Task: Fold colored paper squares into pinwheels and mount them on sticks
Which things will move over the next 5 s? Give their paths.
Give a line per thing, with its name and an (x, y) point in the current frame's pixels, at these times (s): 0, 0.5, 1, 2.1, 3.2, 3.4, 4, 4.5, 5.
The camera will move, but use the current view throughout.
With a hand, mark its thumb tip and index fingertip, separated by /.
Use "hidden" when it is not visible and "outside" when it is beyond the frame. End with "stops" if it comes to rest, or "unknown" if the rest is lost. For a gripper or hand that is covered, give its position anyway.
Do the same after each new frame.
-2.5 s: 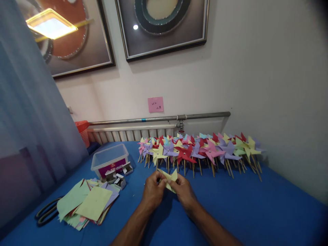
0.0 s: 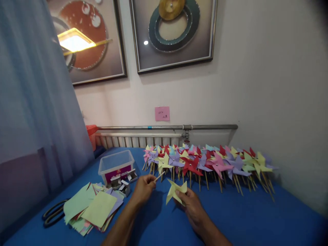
yellow paper pinwheel: (176, 191) (179, 187) (174, 186) (175, 187) (176, 187) (176, 187) (177, 185) (174, 178) (164, 169)
thin wooden stick: (159, 177) (167, 184) (165, 190) (166, 191) hidden hidden hidden hidden (164, 190)
left hand: (157, 181)/(158, 184) (161, 188)/(163, 191) (162, 192)/(165, 195) (162, 192)/(165, 195) (163, 193)/(166, 198) (164, 193)/(166, 197) (165, 194)/(168, 200) (165, 193)/(166, 197) (165, 187)/(162, 190)
right hand: (175, 188)/(174, 186) (177, 186)/(178, 184) (173, 185)/(174, 184) (172, 184)/(174, 184) (173, 186)/(175, 184) (173, 185)/(175, 184) (175, 182)/(176, 180) (179, 178)/(179, 179) (163, 197)/(165, 202)

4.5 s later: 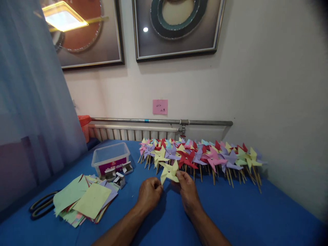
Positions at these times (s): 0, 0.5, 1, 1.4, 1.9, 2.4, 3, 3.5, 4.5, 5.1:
yellow paper pinwheel: (170, 172) (160, 163) (159, 162) (158, 163) (177, 156) (176, 156) (175, 158) stops
thin wooden stick: hidden (160, 182) (159, 182) (158, 180) (177, 170) (177, 169) (175, 172) stops
left hand: (160, 186)/(161, 189) (161, 180)/(157, 183) (158, 176)/(155, 180) (153, 171)/(150, 176) (161, 182)/(160, 187) (164, 188)/(163, 192) (166, 192)/(165, 196) (165, 190)/(164, 194) (135, 174)/(135, 177) (149, 186)/(149, 187)
right hand: (176, 171)/(174, 173) (158, 189)/(160, 194) (158, 189)/(160, 195) (159, 190)/(159, 194) (176, 175)/(174, 178) (175, 175)/(174, 179) (175, 175)/(174, 179) (176, 175)/(175, 179) (157, 188)/(158, 195) (154, 194)/(155, 201)

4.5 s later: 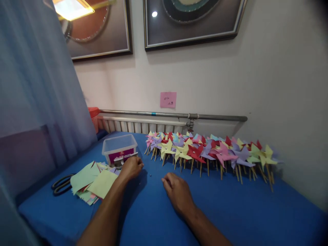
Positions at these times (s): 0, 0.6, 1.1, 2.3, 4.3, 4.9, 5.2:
yellow pinwheel paper square: (102, 184) (102, 184) (110, 180) (175, 171) (174, 174) stops
left hand: (142, 164)/(142, 167) (156, 176)/(155, 177) (114, 180)/(108, 176) (168, 162)/(165, 165) (164, 172)/(171, 171) (169, 170)/(167, 171) (169, 171)/(165, 173)
right hand: (163, 178)/(164, 185) (160, 184)/(161, 190) (161, 184)/(161, 190) (173, 166)/(171, 166) (176, 165)/(170, 171) (171, 169)/(170, 168) (170, 170)/(168, 168)

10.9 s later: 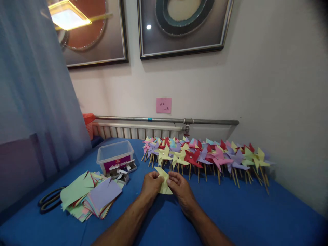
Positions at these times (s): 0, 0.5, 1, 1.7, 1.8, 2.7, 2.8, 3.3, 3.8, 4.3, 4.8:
yellow pinwheel paper square: (164, 181) (165, 183) (166, 183) (167, 183) (167, 183) (160, 175) (161, 175) (164, 176) (165, 176) (167, 179) (169, 178)
right hand: (167, 178)/(168, 173) (165, 178)/(168, 174) (166, 177)/(170, 171) (167, 178)/(169, 171) (166, 178)/(169, 171) (164, 180)/(163, 184) (165, 179)/(164, 184) (166, 180)/(168, 187) (165, 177)/(165, 176) stops

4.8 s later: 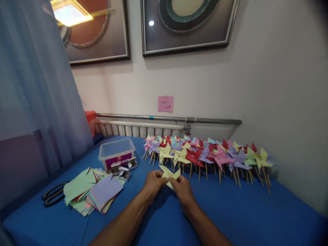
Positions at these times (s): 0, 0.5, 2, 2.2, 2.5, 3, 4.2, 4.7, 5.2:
left hand: (170, 178)/(165, 179) (170, 179)/(165, 176) (147, 180)/(150, 181) (153, 176)/(155, 178) (166, 176)/(165, 177) (168, 176)/(166, 179) (165, 177)/(164, 179) stops

